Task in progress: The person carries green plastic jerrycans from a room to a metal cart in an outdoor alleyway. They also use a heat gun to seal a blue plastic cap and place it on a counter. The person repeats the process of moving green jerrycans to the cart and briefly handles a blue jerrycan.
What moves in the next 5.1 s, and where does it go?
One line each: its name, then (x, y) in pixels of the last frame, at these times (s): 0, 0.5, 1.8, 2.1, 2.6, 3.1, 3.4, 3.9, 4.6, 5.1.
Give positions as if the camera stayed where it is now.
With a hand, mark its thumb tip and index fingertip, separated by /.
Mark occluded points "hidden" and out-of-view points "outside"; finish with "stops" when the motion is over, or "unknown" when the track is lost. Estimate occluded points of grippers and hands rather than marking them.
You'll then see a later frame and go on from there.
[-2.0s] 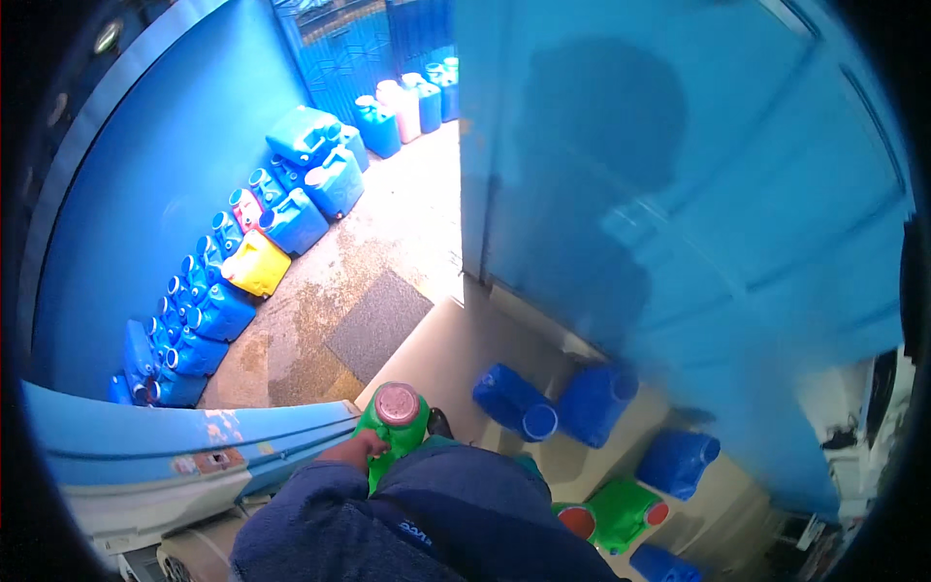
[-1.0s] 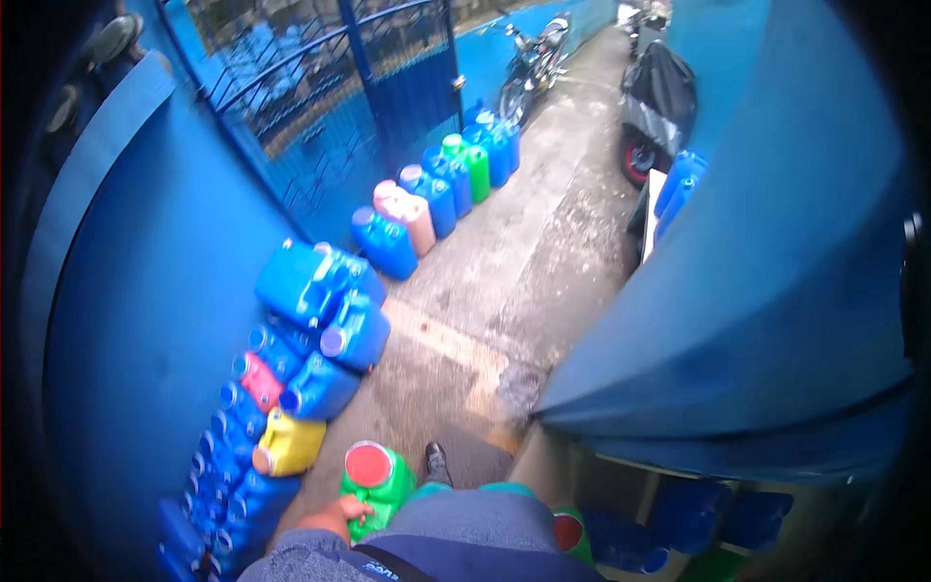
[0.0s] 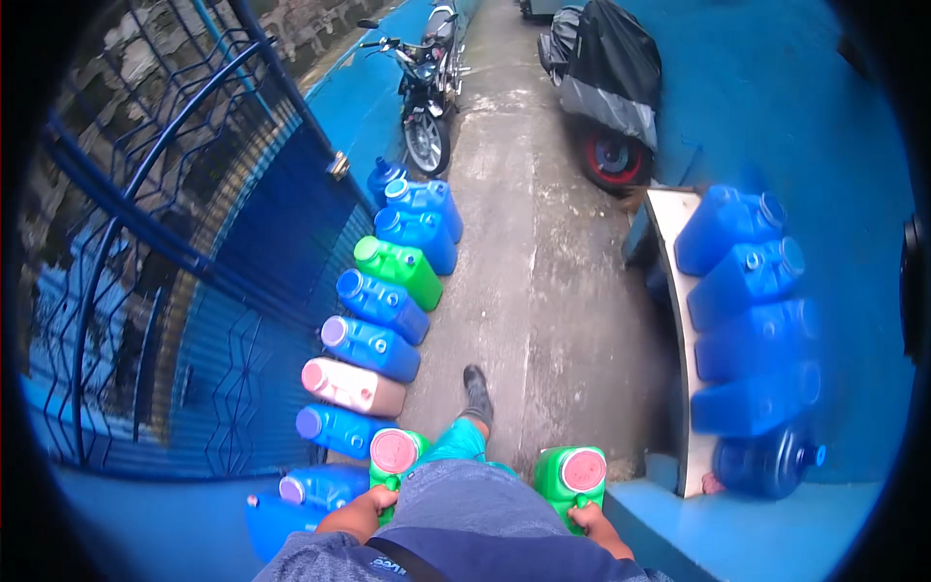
green jerrycan with red cap: (397, 463) (436, 292) (482, 73) (485, 57) (487, 44) (471, 39) (468, 35) (469, 23) (473, 12) (475, 2)
green jerrycan with red cap: (572, 485) (599, 322) (559, 93) (555, 76) (540, 49) (526, 39) (517, 27) (511, 21) (511, 14) (510, 10)
left hand: (401, 496)/(397, 502) (431, 317)/(426, 320) (478, 75)/(476, 77) (483, 58)/(481, 59) (484, 44)/(483, 45) (471, 39)/(470, 40) (469, 36)/(468, 37) (471, 22)/(470, 24) (474, 11)/(474, 12) (475, 2)/(475, 2)
right hand: (566, 511)/(571, 513) (592, 346)/(600, 356) (552, 94)/(554, 96) (546, 76)/(549, 78) (532, 50)/(534, 52) (521, 38)/(522, 42) (518, 25)/(518, 30) (511, 19)/(514, 24) (510, 13)/(512, 14) (507, 9)/(509, 10)

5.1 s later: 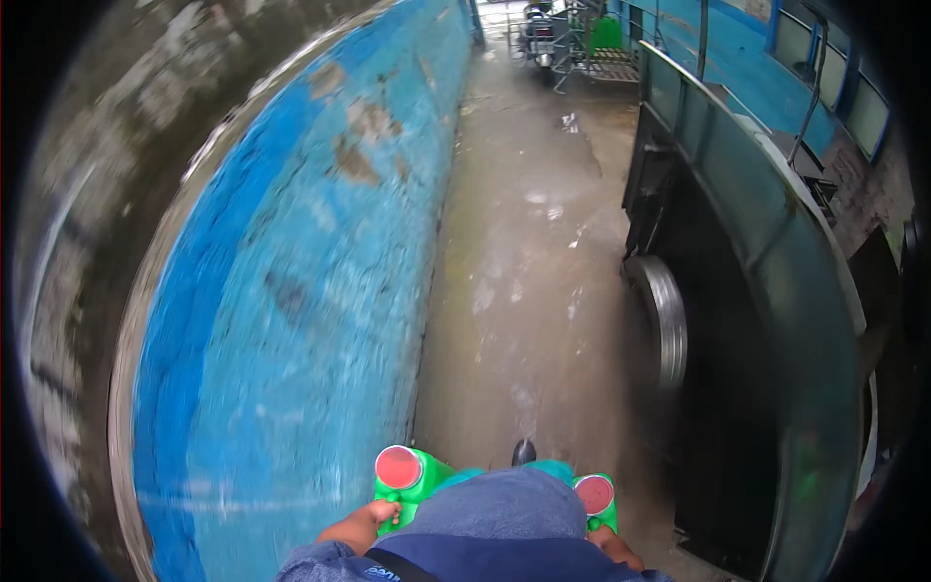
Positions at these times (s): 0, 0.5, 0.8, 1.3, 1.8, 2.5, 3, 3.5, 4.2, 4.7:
green jerrycan with red cap: (406, 483) (435, 301) (456, 222) (504, 137) (580, 106) (610, 68) (611, 60) (612, 54) (612, 54) (601, 46)
green jerrycan with red cap: (595, 503) (594, 343) (593, 269) (606, 189) (651, 142) (671, 104) (649, 63) (627, 52) (615, 39) (615, 39)
left hand: (404, 509)/(402, 513) (433, 311)/(432, 317) (453, 216)/(451, 221) (509, 127)/(504, 132) (581, 92)/(577, 96) (614, 52)/(607, 54) (614, 47)/(608, 48) (620, 48)/(603, 48) (624, 51)/(610, 48) (614, 43)/(602, 40)
right hand: (580, 537)/(587, 538) (591, 352)/(593, 357) (591, 264)/(595, 274) (606, 173)/(611, 184) (648, 127)/(651, 134) (665, 91)/(670, 97) (648, 52)/(652, 55) (625, 41)/(630, 44) (624, 48)/(628, 50) (645, 76)/(648, 81)

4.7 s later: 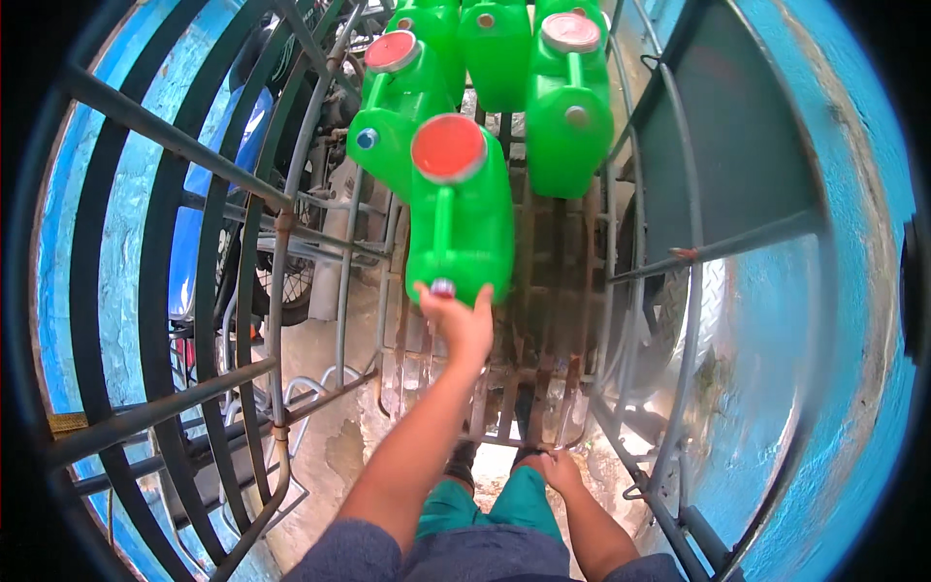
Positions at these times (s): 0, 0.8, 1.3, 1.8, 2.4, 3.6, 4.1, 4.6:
green jerrycan with red cap: (458, 211) (486, 121) (486, 121) hidden hidden hidden hidden hidden
left hand: (486, 290)/(416, 284) (420, 467)/(414, 438) (388, 536)/(375, 516) outside outside outside outside outside
right hand: (542, 457)/(549, 455) (542, 510)/(545, 508) (492, 480)/(502, 468) (389, 519)/(391, 506) (269, 548)/(271, 545) outside outside outside

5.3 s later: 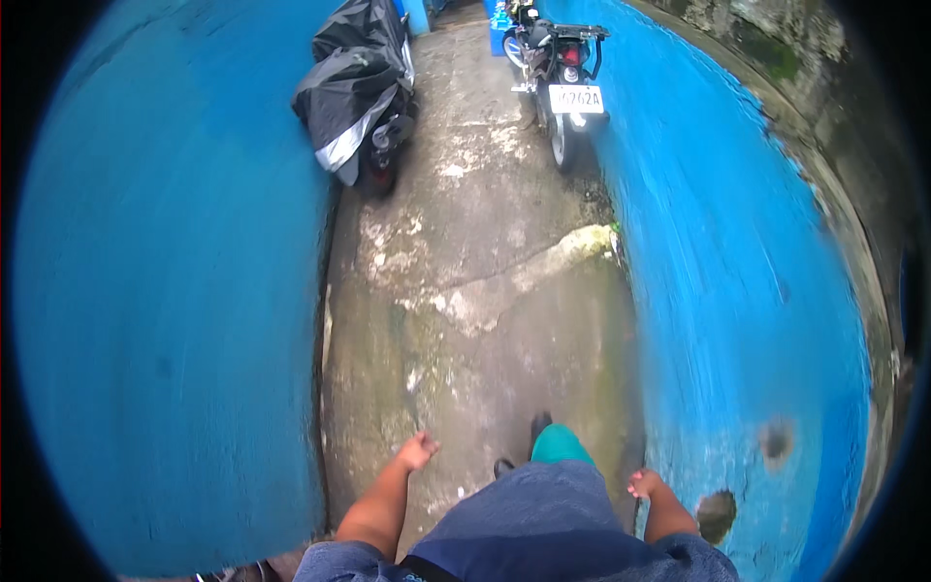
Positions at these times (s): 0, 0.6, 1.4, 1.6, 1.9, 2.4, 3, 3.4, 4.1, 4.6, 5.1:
left hand: (438, 446)/(427, 435) (384, 290)/(374, 293) (425, 82)/(422, 88) (414, 69)/(409, 76) (411, 61)/(407, 70) (421, 35)/(421, 37) (417, 22)/(415, 25) (431, 18)/(427, 23) (429, 7)/(426, 12) (421, 10)/(415, 14) (391, 4)/(386, 4)
right hand: (632, 483)/(631, 485) (548, 223)/(550, 226) (509, 117)/(512, 121) (494, 98)/(497, 102) (463, 55)/(466, 58) (504, 46)/(507, 49) (484, 21)/(487, 23) (488, 10)/(490, 12) (471, 7)/(473, 7) (463, 5)/(463, 5) (455, 1)/(456, 2)

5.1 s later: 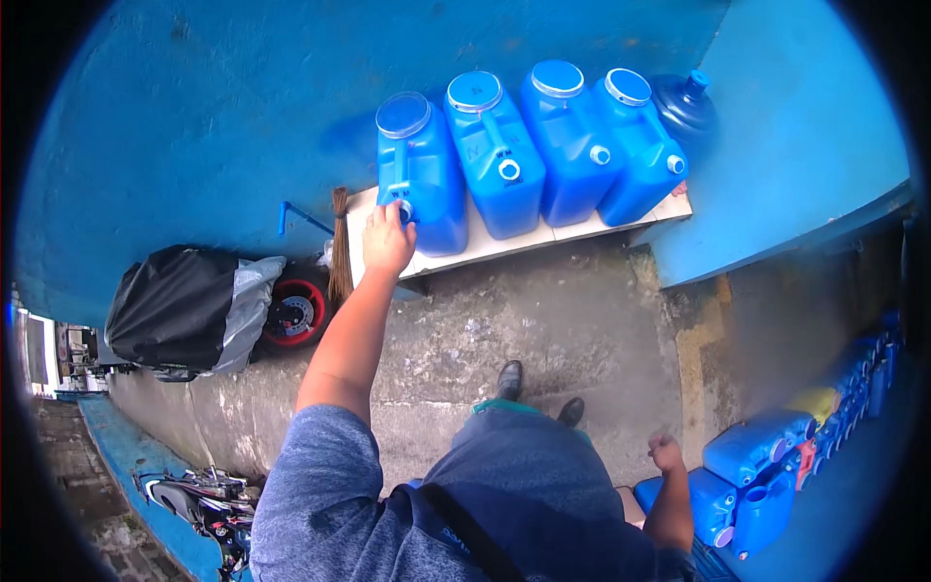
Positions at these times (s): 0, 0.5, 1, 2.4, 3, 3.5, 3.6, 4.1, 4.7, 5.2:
blue jerrycan with blue cap: (420, 178) (423, 182) (420, 224) (418, 192) (412, 195) (411, 194) (411, 194) (411, 194) (420, 200) (429, 262)
left hand: (411, 231)/(398, 208) (418, 209)/(391, 178) (424, 306)/(397, 272) (411, 230)/(389, 210) (423, 213)/(378, 195) (419, 221)/(392, 210) (425, 222)/(396, 207) (418, 224)/(396, 197) (416, 274)/(387, 220) (437, 293)/(407, 279)
right hand: (651, 440)/(651, 441) (653, 437)/(654, 438) (642, 452)/(643, 454) (631, 456)/(632, 457) (635, 458)/(634, 461) (634, 464)/(634, 465) (636, 464)/(636, 464) (636, 462)/(636, 462) (637, 451)/(637, 452) (643, 452)/(643, 452)

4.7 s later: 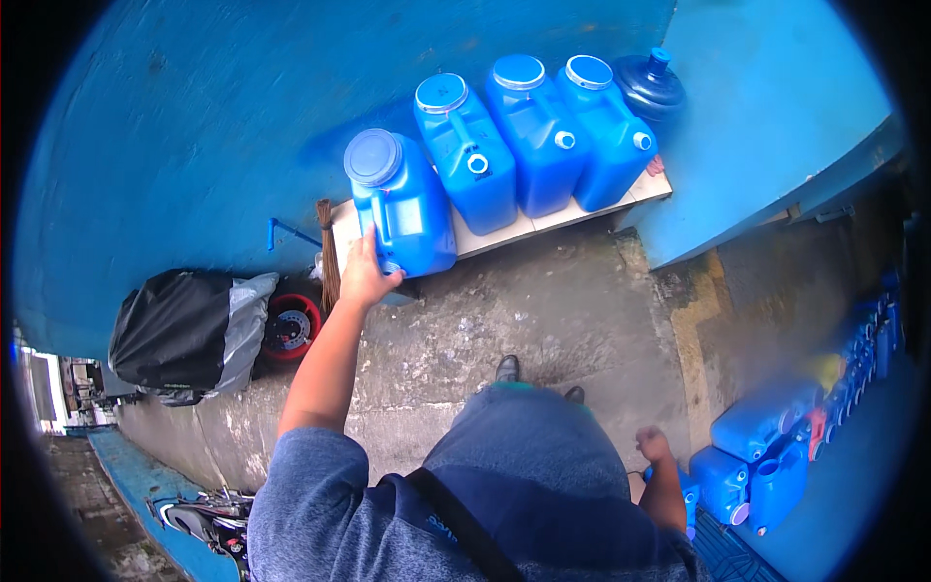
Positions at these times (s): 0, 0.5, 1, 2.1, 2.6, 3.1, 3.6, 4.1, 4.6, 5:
blue jerrycan with blue cap: (399, 204) (414, 265) (364, 304) (267, 317) (351, 303) (349, 213) (198, 245) (232, 316) (335, 265) (394, 199)
left hand: (398, 272)/(366, 224) (420, 289)/(391, 279) (328, 309)/(321, 298) (187, 320)/(179, 323) (321, 281)/(304, 276) (291, 229)/(282, 213) (119, 310)/(111, 312) (142, 318)/(134, 318) (284, 239)/(265, 231) (374, 170)/(369, 163)
right hand: (638, 432)/(639, 433) (644, 433)/(645, 433) (658, 409)/(658, 408) (659, 399)/(660, 399) (644, 395)/(646, 393) (638, 480)/(634, 485) (652, 386)/(652, 387) (639, 371)/(639, 372) (643, 408)/(643, 408) (626, 472)/(628, 473)

